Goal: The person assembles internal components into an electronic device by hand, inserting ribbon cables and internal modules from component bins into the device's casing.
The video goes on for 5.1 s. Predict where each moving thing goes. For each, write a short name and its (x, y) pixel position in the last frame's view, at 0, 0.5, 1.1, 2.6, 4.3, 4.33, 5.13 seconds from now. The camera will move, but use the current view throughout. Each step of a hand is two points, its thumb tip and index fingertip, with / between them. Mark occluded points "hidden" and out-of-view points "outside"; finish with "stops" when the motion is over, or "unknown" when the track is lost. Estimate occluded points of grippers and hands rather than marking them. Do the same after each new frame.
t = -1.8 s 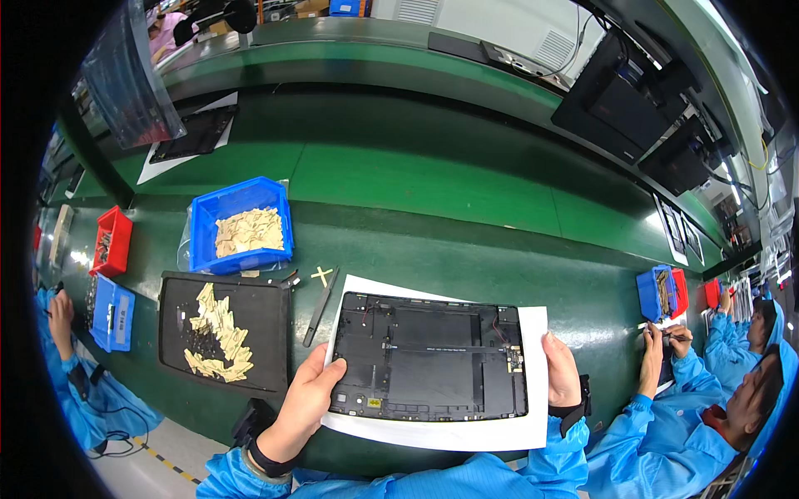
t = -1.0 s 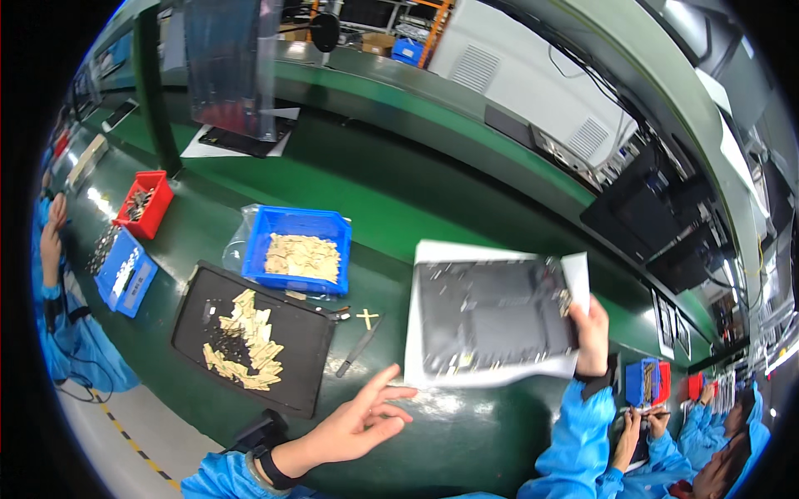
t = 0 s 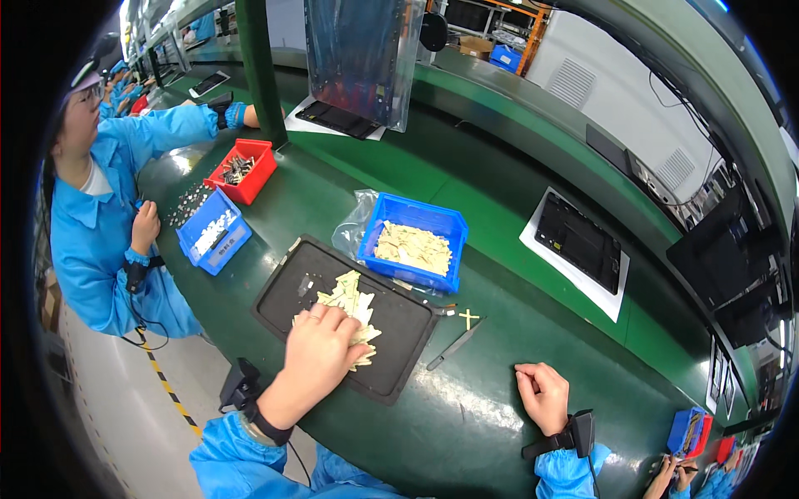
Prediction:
small black and gold ribbon cable: hidden (348, 297) (446, 297) (444, 272) (440, 281) (442, 271) (444, 330)
left hand: (361, 340)/(355, 326) (344, 312)/(344, 296) (444, 308)/(447, 267) (432, 284)/(434, 270) (416, 279)/(419, 268) (408, 270)/(411, 259) (423, 323)/(416, 272)
right hand: (521, 374)/(520, 372) (520, 372)/(519, 367) (454, 297)/(447, 285) (441, 287)/(444, 281) (454, 286)/(448, 291) (456, 284)/(451, 289) (451, 328)/(451, 337)

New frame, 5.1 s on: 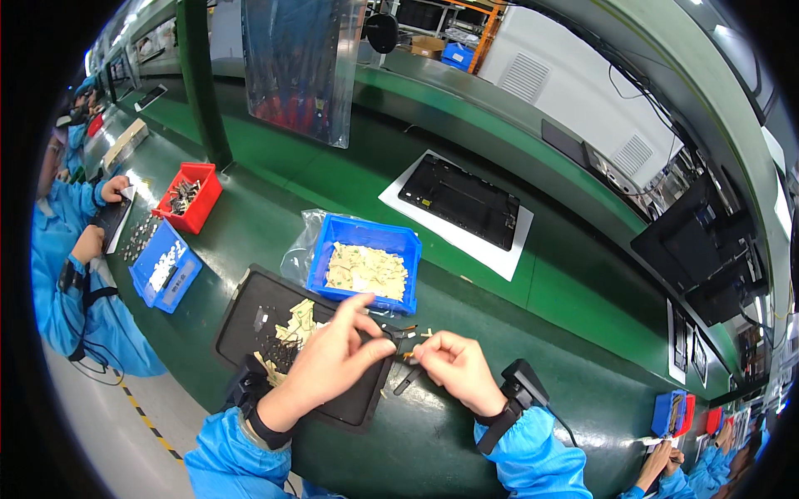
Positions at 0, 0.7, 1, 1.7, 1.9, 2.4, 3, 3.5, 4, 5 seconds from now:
small black and gold ribbon cable: hidden hidden hidden hidden hidden hidden (368, 351) (406, 309) (395, 296) (397, 309)
left hand: (385, 348)/(371, 295) (375, 368)/(388, 352) (373, 372)/(392, 350) (321, 342)/(310, 343) (328, 358)/(315, 354) (328, 378)/(323, 372) (358, 363)/(363, 358) (399, 314)/(405, 309) (385, 310)/(384, 297) (391, 309)/(391, 299)
right hand: (414, 349)/(416, 357) (418, 346)/(422, 353) (414, 338)/(419, 349) (462, 352)/(457, 360) (460, 352)/(455, 360) (454, 354)/(451, 361) (427, 378)/(422, 347) (417, 306)/(406, 305) (408, 304)/(404, 292) (400, 320)/(403, 310)

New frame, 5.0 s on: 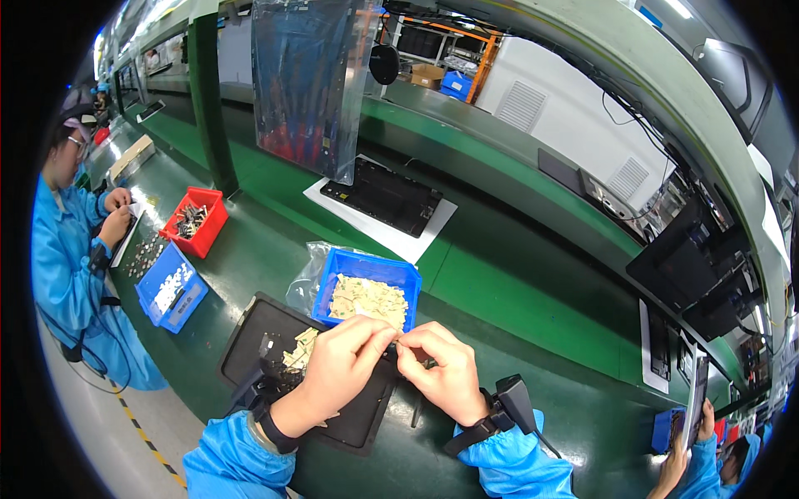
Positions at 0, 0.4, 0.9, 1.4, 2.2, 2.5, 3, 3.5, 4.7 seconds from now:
black tablet casing on white paper: (697, 402) (697, 402) (697, 402) (697, 402) (697, 402) (697, 402) (697, 402) (560, 302) (514, 459)
small black and gold ribbon cable: (397, 339) (403, 341) (399, 324) (401, 336) (405, 347) (367, 312) (378, 404) (425, 427) (441, 468)
left hand: (392, 340)/(392, 330) (396, 343)/(394, 334) (344, 306)/(348, 290) (389, 345)/(387, 335) (383, 366)/(396, 349) (356, 323)/(355, 309) (358, 400)/(344, 358) (408, 428)/(415, 384) (432, 472)/(433, 443)
right hand: (400, 349)/(402, 341) (400, 349)/(402, 341) (411, 337)/(412, 334) (404, 345)/(406, 340) (410, 348)/(404, 356) (407, 335)/(403, 341) (542, 310)/(544, 306) (573, 329)/(579, 332) outside/(482, 489)

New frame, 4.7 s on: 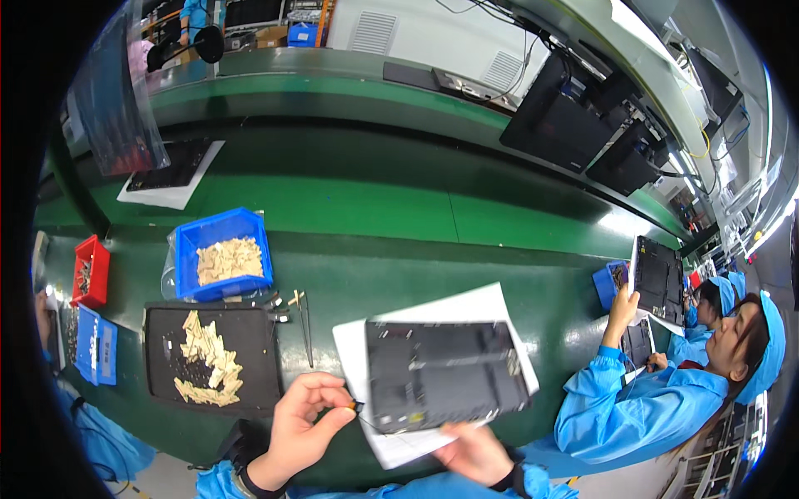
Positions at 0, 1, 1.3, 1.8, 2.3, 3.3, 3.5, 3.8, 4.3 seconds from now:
black tablet casing on white paper: (443, 372) (422, 406) (418, 406) (418, 406) (421, 407) stops
small black and gold ribbon cable: (357, 407) (372, 423) (373, 398) (403, 401) (396, 361) stops
left hand: (350, 414)/(336, 382) (375, 428)/(364, 416) (374, 410)/(356, 397) (362, 397)/(353, 360) (372, 389)/(376, 376) (370, 396)/(380, 377) stops
right hand: (447, 429)/(435, 414) (371, 385)/(373, 376) (400, 399)/(393, 388) (416, 406)/(419, 400) (407, 366)/(415, 370) unknown

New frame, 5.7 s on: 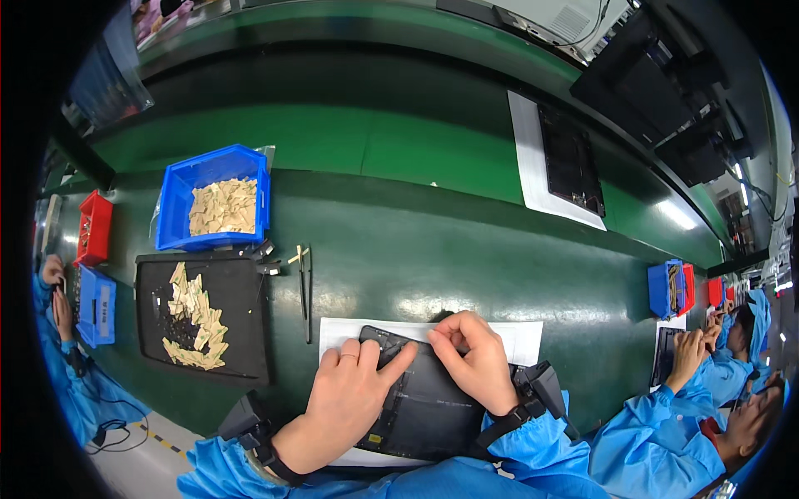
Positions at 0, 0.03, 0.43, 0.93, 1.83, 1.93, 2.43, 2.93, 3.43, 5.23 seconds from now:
black tablet casing on white paper: (433, 398) (433, 398) (427, 399) (419, 400) (416, 403) (421, 403) (422, 417) (317, 355) (257, 79) (257, 79)
black tablet casing on white paper: (571, 160) (571, 160) (571, 160) (571, 160) (571, 160) (571, 160) (571, 160) (571, 160) (521, 136) (426, 130)
left hand: (373, 377)/(411, 349) (373, 377)/(411, 347) (373, 375)/(403, 341) (373, 379)/(388, 344) (357, 358)/(359, 340) (344, 335)/(346, 317) (303, 364)/(260, 334) (179, 395)/(135, 363) (288, 374)/(254, 373) (317, 371)/(312, 365)
right hand: (432, 335)/(440, 332) (432, 335)/(440, 332) (425, 340)/(432, 332) (412, 342)/(414, 335) (424, 344)/(435, 325) (437, 346)/(448, 328) (590, 397)/(553, 355) (510, 299)/(505, 282) (444, 89)/(455, 94) (476, 136)/(484, 141)

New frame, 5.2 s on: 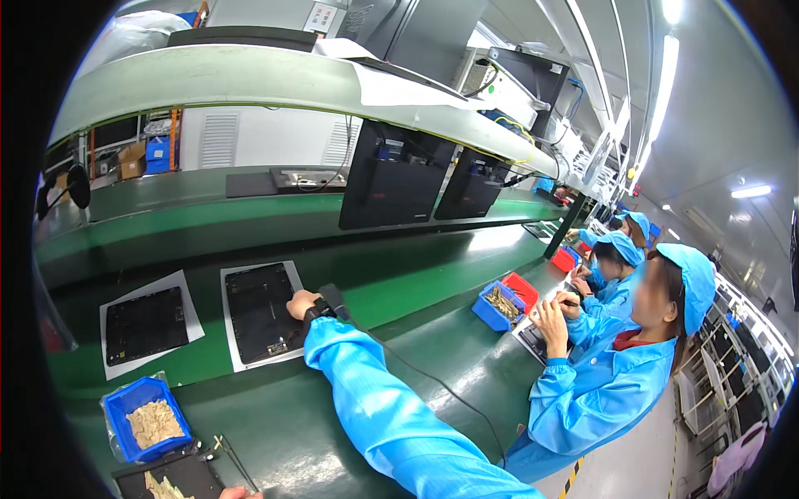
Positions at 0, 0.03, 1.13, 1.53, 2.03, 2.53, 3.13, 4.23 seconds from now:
black tablet casing on white paper: (263, 312) (276, 305) (371, 486) (352, 494) (353, 492) outside outside (355, 495)
small black and gold ribbon cable: (210, 453) (210, 453) (210, 453) (210, 453) (210, 453) (210, 450) (271, 497) (303, 472)
left hand: (273, 498)/(265, 490) (275, 497)/(267, 489) outside outside outside outside outside outside/(305, 488)
right hand: (301, 298)/(309, 298) (303, 296)/(310, 297) (368, 445)/(348, 433) (339, 477)/(330, 463) (305, 489)/(305, 484) (220, 439)/(227, 435) (292, 492)/(293, 487) (318, 470)/(323, 467)

